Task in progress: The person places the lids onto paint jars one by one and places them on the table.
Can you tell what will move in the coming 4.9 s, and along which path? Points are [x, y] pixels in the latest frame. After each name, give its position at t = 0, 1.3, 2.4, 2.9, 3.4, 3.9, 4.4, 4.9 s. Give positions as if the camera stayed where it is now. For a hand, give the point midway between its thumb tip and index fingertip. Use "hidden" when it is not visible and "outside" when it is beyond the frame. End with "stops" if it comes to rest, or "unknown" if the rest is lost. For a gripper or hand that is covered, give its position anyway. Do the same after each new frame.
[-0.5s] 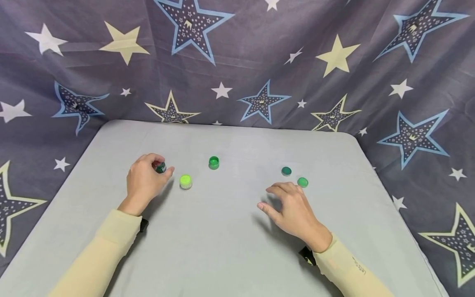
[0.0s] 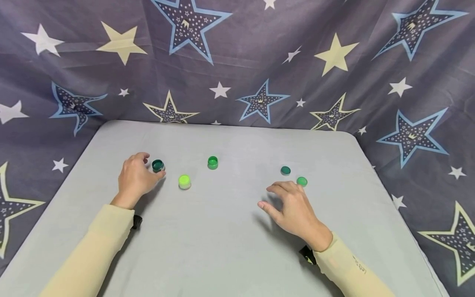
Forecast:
dark green paint jar: [158, 167] [158, 166] [166, 166] [174, 168] [183, 172] [192, 178] [201, 187] [207, 194]
left hand: [152, 163] [155, 168] [164, 167] [172, 169] [182, 174] [190, 180] [197, 189] [204, 198]
right hand: [258, 197] [258, 197] [261, 191] [264, 186] [267, 182] [272, 177] [275, 173] [278, 170]

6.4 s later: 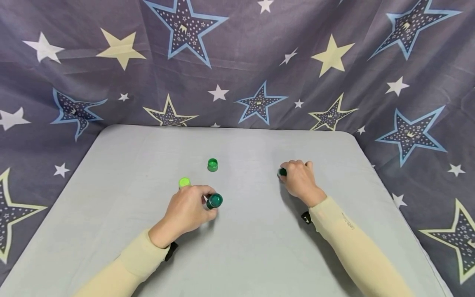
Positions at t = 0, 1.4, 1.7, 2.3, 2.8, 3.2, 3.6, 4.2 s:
dark green paint jar: [214, 201] [217, 203] [219, 204] [223, 207] [226, 208] [227, 208] stops
dark green jar lid: [283, 172] [265, 189] [260, 193] [253, 198] [247, 201] [243, 203] [240, 205] [236, 208]
left hand: [210, 204] [213, 207] [215, 208] [218, 211] [222, 211] [223, 211] stops
right hand: [275, 175] [256, 190] [252, 195] [244, 201] [238, 202] [234, 204] [231, 206] [229, 208]

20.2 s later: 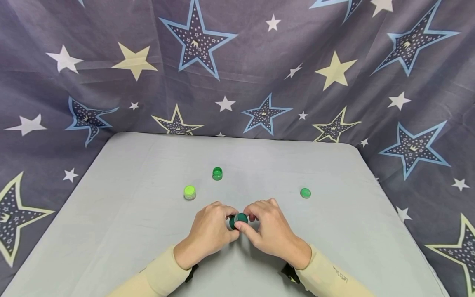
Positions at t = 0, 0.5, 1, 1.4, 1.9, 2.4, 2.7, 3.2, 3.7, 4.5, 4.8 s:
dark green paint jar: [233, 222] [232, 219] [227, 215] [214, 210] [195, 207] [185, 208] stops
dark green jar lid: [241, 219] [239, 216] [232, 211] [219, 207] [198, 204] [186, 206] [185, 206] [185, 205] [185, 205] hidden hidden
left hand: [234, 223] [231, 219] [225, 216] [214, 211] [194, 208] [183, 207] [180, 211] [182, 209] [189, 200] [203, 179] [206, 175]
right hand: [234, 220] [235, 215] [237, 214] [239, 213] [244, 210] [247, 209] [246, 209] [247, 209] [249, 208] [256, 203] [258, 202]

